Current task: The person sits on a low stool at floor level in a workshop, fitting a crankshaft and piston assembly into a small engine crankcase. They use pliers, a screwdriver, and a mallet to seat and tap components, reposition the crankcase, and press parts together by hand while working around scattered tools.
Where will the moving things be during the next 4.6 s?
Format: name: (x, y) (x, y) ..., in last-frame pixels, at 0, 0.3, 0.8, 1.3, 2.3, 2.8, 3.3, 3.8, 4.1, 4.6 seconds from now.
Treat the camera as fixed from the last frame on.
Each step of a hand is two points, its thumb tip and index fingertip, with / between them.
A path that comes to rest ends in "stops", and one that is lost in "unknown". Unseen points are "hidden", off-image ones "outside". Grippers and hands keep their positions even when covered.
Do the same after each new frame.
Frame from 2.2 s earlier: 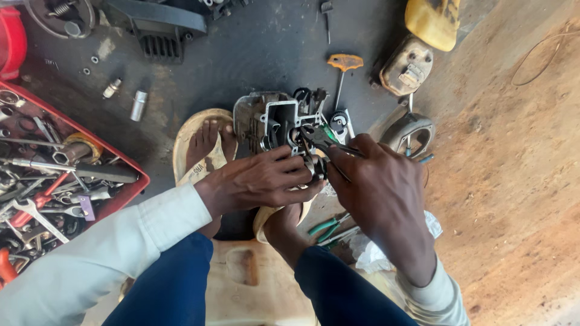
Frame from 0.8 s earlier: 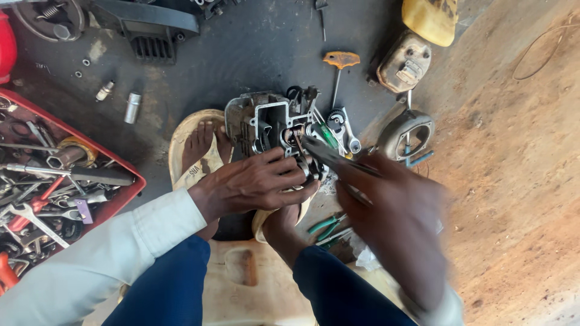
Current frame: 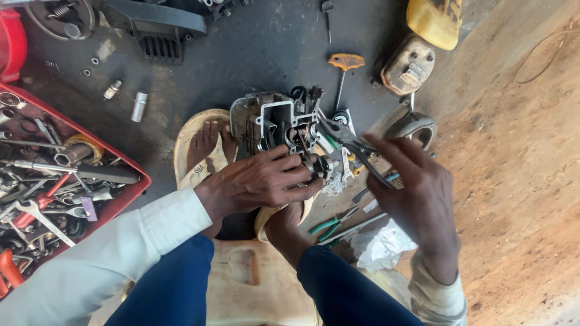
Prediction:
metal combination pliers: (352, 145) (355, 138) (333, 136) (359, 148) (341, 139) (380, 152) (385, 137) (372, 119) (375, 116) (378, 122)
small engine crankcase: (269, 122) (269, 122) (269, 122) (269, 122) (269, 122) (269, 122) (269, 122) (269, 122) (271, 113) (284, 144)
crankshaft and piston assembly: (308, 165) (309, 167) (309, 166) (309, 166) (310, 165) (310, 166) (311, 166) (313, 158) (325, 140) (308, 102)
left hand: (292, 184)/(321, 180) (292, 185)/(321, 179) (290, 184)/(323, 181) (292, 185)/(323, 180) (292, 184)/(323, 178) (293, 184)/(324, 179) (291, 185)/(323, 180) (306, 179)/(322, 152) (315, 163)/(320, 136) (311, 121)/(303, 87)
right hand: (369, 172)/(366, 138) (365, 152)/(368, 133) (351, 149)/(357, 141) (348, 137)/(367, 136) (351, 146)/(354, 141) (366, 134)/(377, 134) (375, 133)/(387, 130) (366, 133)/(374, 108) (360, 140)/(371, 125) (322, 192)/(325, 181)

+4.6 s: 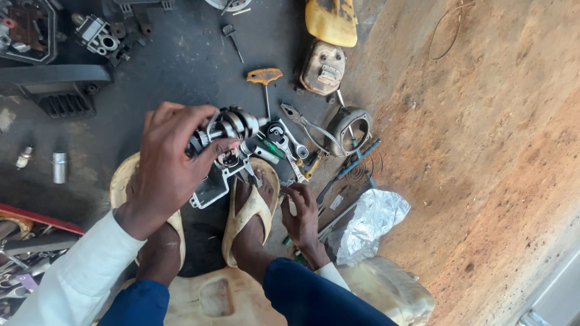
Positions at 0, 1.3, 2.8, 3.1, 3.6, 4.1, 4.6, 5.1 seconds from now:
long T-handle socket wrench with grey grip: (344, 213) (361, 209) (356, 197) (349, 200) (342, 199) (340, 202) stops
left hand: (237, 143)/(218, 113) (232, 128)/(218, 115) (227, 118)/(215, 118) stops
right hand: (285, 201)/(284, 191) (337, 198)/(337, 208) (357, 202)/(345, 212) (355, 206)/(339, 215) (342, 206)/(337, 216) (344, 205)/(335, 222) (337, 209)/(334, 226) (342, 206)/(339, 223)

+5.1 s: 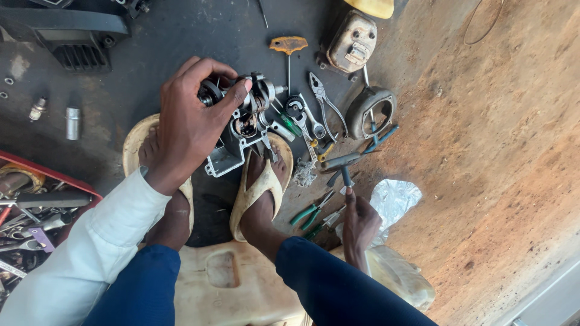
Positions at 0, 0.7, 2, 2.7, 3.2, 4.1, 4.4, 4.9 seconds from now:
long T-handle socket wrench with grey grip: (349, 187) (362, 195) (404, 184) (308, 171) (322, 178) (302, 175) (317, 189) (303, 177)
left hand: (248, 84)/(233, 83) (248, 85)/(235, 81) (254, 86)/(241, 82) (257, 85)/(245, 78) (259, 90)/(247, 81) (263, 88)/(249, 77) stops
right hand: (352, 191)/(347, 208) (369, 208)/(366, 198) (414, 195)/(399, 198) (319, 188)/(316, 168) (285, 176)/(287, 154) (307, 189)/(304, 170) (267, 178)/(268, 157) (289, 186)/(284, 167)

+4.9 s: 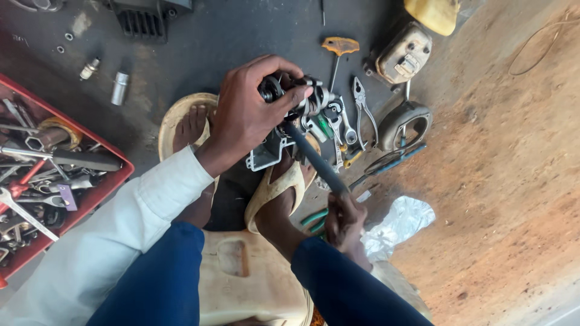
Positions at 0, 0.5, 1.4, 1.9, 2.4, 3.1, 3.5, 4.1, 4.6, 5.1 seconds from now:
metal combination pliers: (362, 108) (362, 108) (362, 108) (362, 108) (360, 109) (402, 113) (409, 134) (351, 177) (426, 245) (460, 235)
small engine crankcase: (276, 139) (276, 140) (262, 101) (263, 101) (278, 118) (275, 116) (258, 102) stops
crankshaft and piston assembly: (301, 93) (298, 93) (313, 115) (306, 113) (301, 113) (301, 118) (302, 123) stops
long T-handle socket wrench with grey grip: (328, 179) (330, 178) (366, 113) (367, 92) stops
left hand: (318, 84)/(303, 69) (312, 87)/(300, 71) (284, 132)/(319, 109) (266, 132)/(305, 102) (286, 143)/(296, 92) (290, 138)/(297, 103) (292, 142)/(305, 116) (296, 147)/(302, 123) stops
right hand: (309, 186)/(307, 166) (310, 183)/(311, 170) (367, 135)/(372, 119) (363, 105)/(374, 89) (345, 116)/(362, 107) (392, 120)/(402, 111) (394, 154)/(400, 119) (333, 183)/(330, 168) (265, 139)/(256, 138) (394, 221)/(372, 205)

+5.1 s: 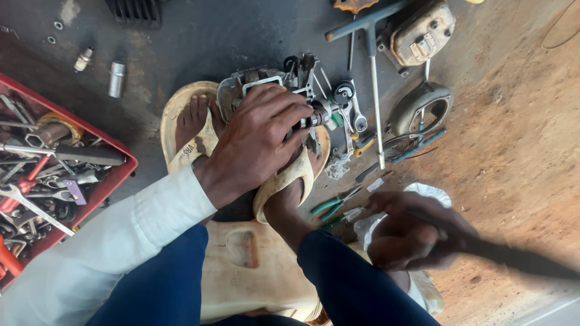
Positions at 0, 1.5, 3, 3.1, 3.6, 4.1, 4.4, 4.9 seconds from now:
metal combination pliers: (489, 251) (354, 141) (370, 136) (354, 133) (372, 121) (377, 29) (373, 57) (366, 135)
small engine crankcase: (263, 92) (302, 106) (277, 98) (277, 98) (294, 124) (292, 128) (288, 130) (272, 98)
crankshaft and piston assembly: (310, 114) (304, 95) (299, 100) (299, 100) (307, 104) (306, 106) (306, 104) (314, 112)
orange T-handle hex key: (354, 6) (354, 6) (354, 6) (354, 6) (354, 6) (354, 6) (356, 47) (419, 107)
left hand: (305, 135)/(309, 112) (294, 108)/(314, 90) (358, 145)/(357, 123) (353, 143)/(352, 126) (329, 113)/(329, 104) (318, 104)/(319, 99) (307, 102)/(308, 94) (367, 124)/(365, 110)
right hand: (409, 219)/(385, 202) (350, 157)/(352, 150) (349, 142)/(363, 139) (342, 146)/(356, 134) (353, 127)/(364, 116) (339, 35)/(364, 10) (336, 59)/(339, 47) (331, 156)/(335, 134)

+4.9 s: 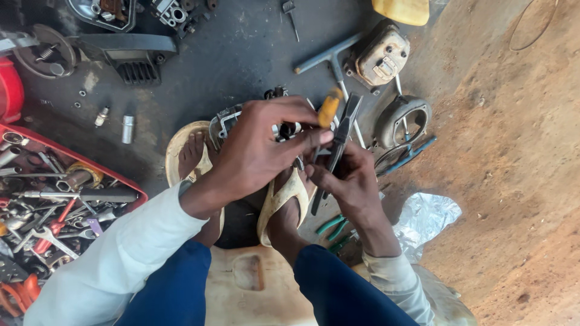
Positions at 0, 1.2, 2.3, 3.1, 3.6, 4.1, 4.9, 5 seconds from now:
metal combination pliers: (338, 147) (365, 194) (504, 270) (340, 124) (332, 102) stops
small engine crankcase: (245, 125) (245, 124) (245, 123) (256, 154) (256, 154) (251, 130) (264, 149) (263, 150)
crankshaft and piston assembly: (283, 131) (288, 124) (287, 123) (270, 127) (285, 119) (279, 151) (273, 187) (272, 187)
orange T-handle hex key: (328, 110) (303, 154) (304, 152) (276, 102) (250, 128) (247, 134) (243, 143) (243, 145)
left hand: (327, 136)/(328, 125) (280, 151)/(293, 143) (278, 157)/(294, 146) (273, 132)/(283, 116) (225, 141)/(231, 121) unknown
right hand: (315, 171)/(316, 151) (340, 194)/(355, 197) (401, 236)/(427, 230) (339, 148)/(347, 129) (283, 158)/(283, 100) (265, 166)/(250, 116) (284, 203)/(279, 181) (284, 204)/(283, 182)

